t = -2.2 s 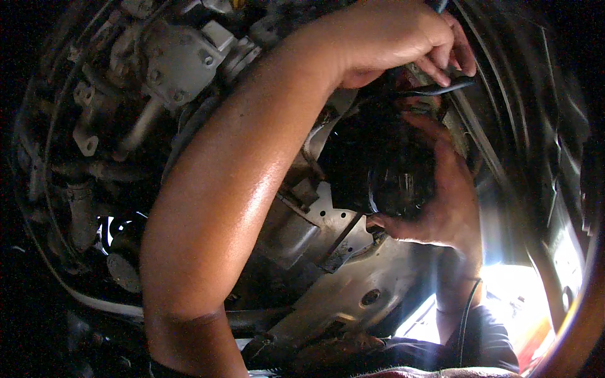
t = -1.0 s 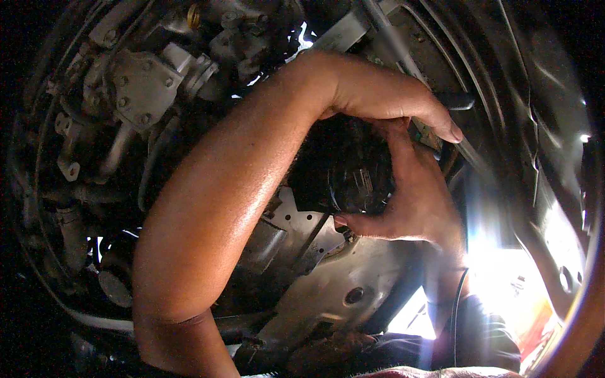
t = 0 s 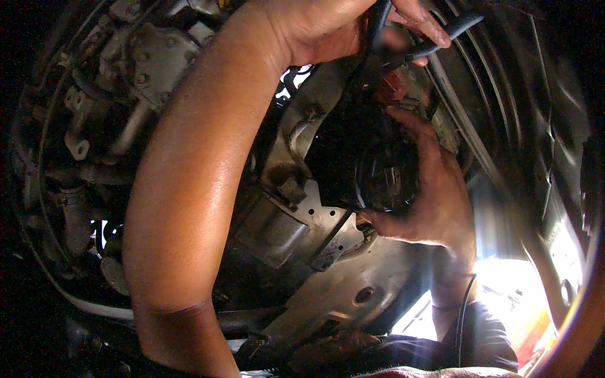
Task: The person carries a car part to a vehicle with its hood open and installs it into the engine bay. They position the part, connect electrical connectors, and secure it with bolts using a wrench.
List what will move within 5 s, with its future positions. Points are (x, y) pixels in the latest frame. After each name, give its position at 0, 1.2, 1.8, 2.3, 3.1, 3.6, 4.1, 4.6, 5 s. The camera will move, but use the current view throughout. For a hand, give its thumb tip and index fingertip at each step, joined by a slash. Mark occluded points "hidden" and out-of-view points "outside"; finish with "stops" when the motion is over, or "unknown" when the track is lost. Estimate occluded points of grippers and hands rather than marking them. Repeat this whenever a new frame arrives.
slip-joint pliers with dark blue handles: (392, 52) (455, 30) (457, 18) (478, 21) hidden hidden hidden hidden hidden
left hand: outside/(417, 23) (452, 63)/(432, 69) (467, 40)/(437, 58) (467, 30)/(443, 41) outside outside outside outside outside
right hand: (375, 214)/(395, 110) (378, 205)/(400, 106) (374, 209)/(397, 107) (375, 210)/(397, 108) (377, 203)/(393, 101) (376, 204)/(392, 103) (378, 205)/(393, 104) (379, 198)/(394, 99) (379, 197)/(396, 99)

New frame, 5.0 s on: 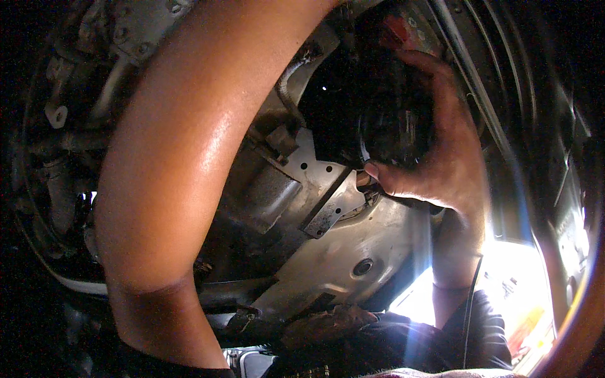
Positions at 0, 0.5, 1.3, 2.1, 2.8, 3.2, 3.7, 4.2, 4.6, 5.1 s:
slip-joint pliers with dark blue handles: hidden hidden hidden outside (417, 11) (422, 15) hidden hidden hidden hidden
left hand: outside outside outside outside outside/(473, 11) (494, 0)/(488, 18) outside/(466, 4) unknown

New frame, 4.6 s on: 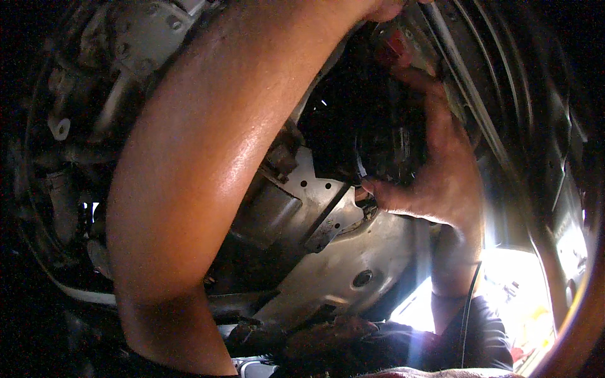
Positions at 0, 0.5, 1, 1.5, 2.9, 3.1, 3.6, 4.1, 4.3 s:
slip-joint pliers with dark blue handles: hidden hidden hidden hidden (445, 278) (435, 271) (408, 276) (435, 265) (443, 232)
black fuel filter assembly with primer cap: (369, 135) (372, 132) (372, 127) (363, 111) (418, 128) (399, 121) (370, 87) (370, 94) (374, 96)
right hand: (379, 181)/(400, 73) (377, 179)/(402, 71) (372, 176)/(403, 72) (360, 153)/(395, 54) (512, 218)/(492, 203) (486, 221)/(469, 206) (426, 240)/(422, 224) (471, 254)/(473, 216) (511, 227)/(508, 196)

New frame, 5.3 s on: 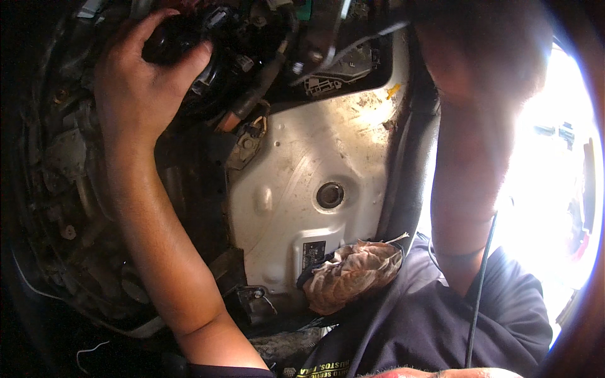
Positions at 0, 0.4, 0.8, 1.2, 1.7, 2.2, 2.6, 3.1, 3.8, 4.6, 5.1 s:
slip-joint pliers with dark blue handles: (342, 38) (309, 9) (306, 7) (304, 6) (302, 4) (283, 2) (275, 1) (268, 2) outside outside (330, 16)
black fuel filter assembly with primer cap: (191, 49) (187, 51) (190, 50) (192, 49) (189, 51) (191, 51) (189, 53) (189, 53) (188, 52) (205, 38) hidden
left hand: (200, 46)/(177, 13) (199, 48)/(176, 16) (201, 48)/(180, 13) (202, 49)/(180, 17) (200, 51)/(179, 17) (204, 49)/(181, 16) (204, 50)/(179, 19) (203, 50)/(178, 21) (201, 50)/(175, 21) (207, 45)/(187, 10) (300, 18)/(303, 1)

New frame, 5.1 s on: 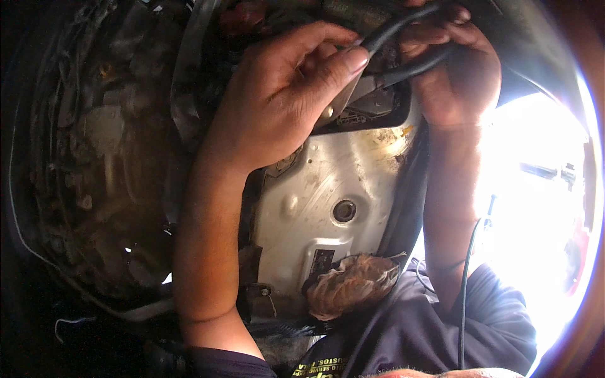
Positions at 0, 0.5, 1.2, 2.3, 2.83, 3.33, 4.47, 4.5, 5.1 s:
slip-joint pliers with dark blue handles: (373, 68) (322, 94) hidden hidden hidden hidden (352, 63) (353, 61) (359, 60)
black fuel filter assembly with primer cap: hidden hidden (246, 82) (280, 59) (266, 60) (270, 62) (274, 57) stops
left hand: (353, 69)/(354, 50) (332, 57)/(336, 51) (381, 73)/(352, 68) (282, 61)/(267, 21) (273, 68)/(251, 37) (278, 69)/(258, 38) (273, 68)/(259, 39) (275, 67)/(261, 38) (277, 65)/(262, 37)
right hand: (455, 31)/(461, 5) (399, 37)/(390, 3) (426, 130)/(419, 103) (411, 87)/(407, 61) (407, 97)/(396, 62) (396, 95)/(382, 60) (382, 89)/(378, 52) (382, 87)/(378, 52) (394, 89)/(389, 53)

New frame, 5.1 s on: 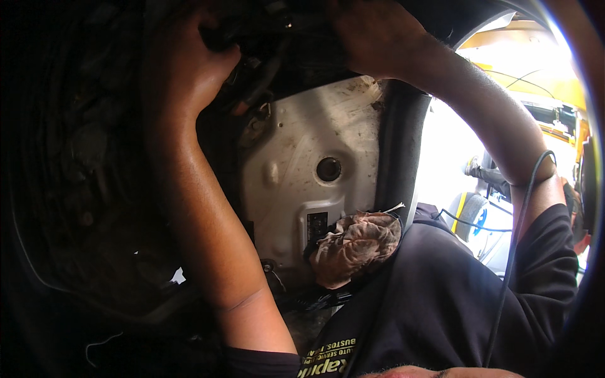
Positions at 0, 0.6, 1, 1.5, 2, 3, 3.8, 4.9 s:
slip-joint pliers with dark blue handles: (314, 21) (312, 24) (309, 24) (346, 104) (344, 158) (330, 160) stops
black fuel filter assembly with primer cap: (225, 36) (223, 38) (227, 37) (225, 38) (214, 49) (206, 37) (186, 42) (195, 64)
left hand: (232, 44)/(212, 23) (230, 46)/(211, 26) (236, 45)/(220, 23) (235, 50)/(214, 22) (230, 65)/(212, 22) (219, 40)/(199, 17) (216, 33)/(183, 11) (210, 32)/(175, 21)
right hand: (355, 39)/(344, 7) (347, 43)/(335, 4) (341, 49)/outside (370, 121)/(351, 79) (374, 168)/(341, 140) (276, 67)/(273, 67) (270, 79)/(280, 74) (273, 57)/(264, 45)

